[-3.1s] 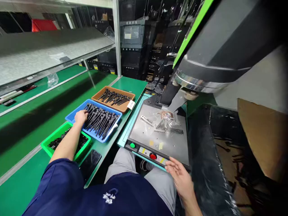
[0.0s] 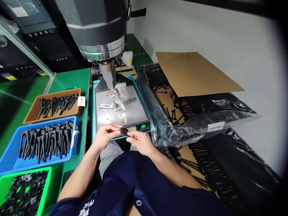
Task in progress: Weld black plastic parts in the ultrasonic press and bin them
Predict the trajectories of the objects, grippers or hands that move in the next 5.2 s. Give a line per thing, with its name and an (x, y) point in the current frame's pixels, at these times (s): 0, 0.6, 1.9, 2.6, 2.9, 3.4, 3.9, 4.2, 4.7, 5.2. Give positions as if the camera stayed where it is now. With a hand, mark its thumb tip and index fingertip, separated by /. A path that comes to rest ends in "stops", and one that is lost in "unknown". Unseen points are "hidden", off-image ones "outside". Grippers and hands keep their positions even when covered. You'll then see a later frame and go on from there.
clear plastic film sheet: (119, 97) (119, 97) (115, 99) (111, 101) (110, 103) (111, 99) (110, 98) (109, 99) (109, 99) (115, 98)
black plastic stem with head: (128, 135) (140, 141) (114, 115) (115, 98) stops
left hand: (121, 133)/(119, 131) (121, 120)/(120, 119) (109, 110)/(106, 106) (108, 105)/(103, 101) (106, 104)/(102, 101) (105, 104)/(99, 99) (98, 104)/(91, 98) (100, 106)/(95, 102) (102, 109)/(98, 107) (94, 123)/(89, 122)
right hand: (126, 139)/(126, 139) (134, 128)/(131, 127) (111, 109)/(110, 105) (112, 93)/(112, 89) (112, 92)/(111, 91) (122, 86)/(120, 88) (118, 86)/(120, 87) (118, 88)/(120, 90) (119, 90)/(121, 93) (134, 101)/(135, 103)

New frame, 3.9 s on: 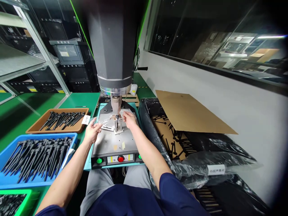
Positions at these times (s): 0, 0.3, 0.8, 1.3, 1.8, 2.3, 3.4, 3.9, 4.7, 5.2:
black plastic stem with head: (117, 122) (117, 122) (117, 122) (117, 122) (117, 122) (117, 122) (117, 122) (118, 123) (124, 128) (124, 141)
left hand: (102, 125)/(97, 118) (103, 127)/(99, 122) (105, 130)/(101, 127) (93, 142)/(89, 140) (98, 160)/(93, 152) (99, 153)/(97, 149) (106, 132)/(105, 131) (105, 131)/(103, 127) (106, 135)/(105, 129) (111, 152)/(110, 152)
right hand: (123, 112)/(124, 113) (122, 114)/(124, 115) (122, 115)/(124, 118) (134, 128)/(135, 129) (142, 156)/(146, 146) (141, 156)/(146, 146) (143, 152)/(145, 146) (117, 126)/(117, 123) (122, 128)/(123, 125) (119, 143)/(122, 137)

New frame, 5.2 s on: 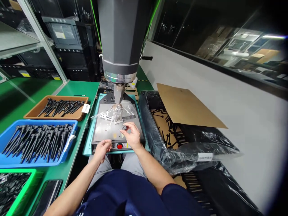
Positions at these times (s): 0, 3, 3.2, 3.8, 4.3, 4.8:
black plastic stem with head: hidden (184, 188) (191, 187) (127, 154) (124, 158) (127, 151)
small black plastic cap: hidden hidden hidden (118, 147) (120, 154) (124, 148)
right hand: (121, 130)/(123, 125) (181, 182)/(185, 183) (198, 179)/(203, 181) (125, 156)/(125, 148) (122, 158)/(122, 155) (126, 151)/(124, 148)

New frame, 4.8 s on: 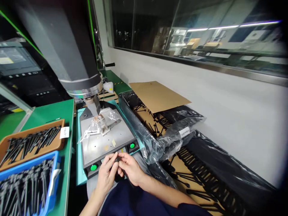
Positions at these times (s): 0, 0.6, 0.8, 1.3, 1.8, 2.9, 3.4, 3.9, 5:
clear plastic film sheet: (98, 124) (98, 124) (98, 124) (99, 126) (98, 128) (99, 126) (101, 124) (105, 119) (107, 120)
black plastic stem with head: (120, 162) (119, 146) (116, 141) (103, 133) (104, 121) (100, 123) (101, 124) stops
left hand: (116, 164)/(118, 154) (104, 142)/(108, 141) (94, 144)/(98, 143) (94, 142)/(88, 137) (99, 138)/(88, 129) (103, 135)/(92, 127) (103, 135)/(93, 126) (105, 133)/(94, 126) (91, 163)/(86, 160)
right hand: (118, 162)/(117, 159) (119, 137)/(120, 135) (114, 133)/(114, 129) (101, 129)/(101, 124) (106, 119)/(109, 111) (98, 120)/(97, 117) (104, 116)/(104, 113) (114, 112)/(110, 112) (131, 135)/(131, 131)

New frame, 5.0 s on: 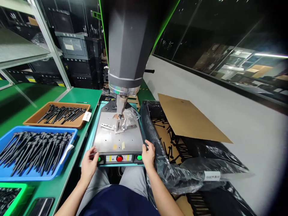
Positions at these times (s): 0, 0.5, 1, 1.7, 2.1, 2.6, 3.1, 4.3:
clear plastic film sheet: (126, 119) (126, 119) (126, 119) (126, 120) (124, 119) (121, 122) (120, 123) (128, 122)
black plastic stem with head: (119, 123) (119, 123) (119, 123) (119, 123) (119, 123) (121, 120) (121, 121) (125, 143)
left hand: (99, 152)/(95, 147) (97, 158)/(91, 151) (97, 154)/(97, 151) (118, 132)/(116, 127) (116, 129)/(114, 125) (116, 129)/(110, 120) (115, 128)/(109, 119) (122, 150)/(121, 143)
right hand: (143, 145)/(145, 141) (140, 158)/(146, 149) (139, 158)/(148, 149) (143, 154)/(145, 149) (130, 141)/(129, 138) (122, 120)/(124, 115) (120, 118)/(120, 116) (120, 144)/(123, 138)

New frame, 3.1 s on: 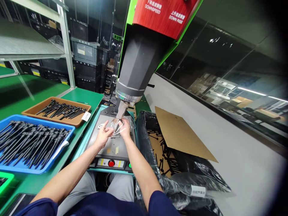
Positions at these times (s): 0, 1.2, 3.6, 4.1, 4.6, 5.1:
clear plastic film sheet: (118, 127) (126, 127) stops
black plastic stem with head: (120, 124) (123, 144) hidden hidden hidden hidden
small black plastic cap: hidden hidden hidden (76, 144) (113, 147) (114, 151)
left hand: (114, 129)/(108, 121) (118, 152)/(118, 146) unknown
right hand: (120, 122)/(120, 120) (118, 145)/(121, 140) unknown

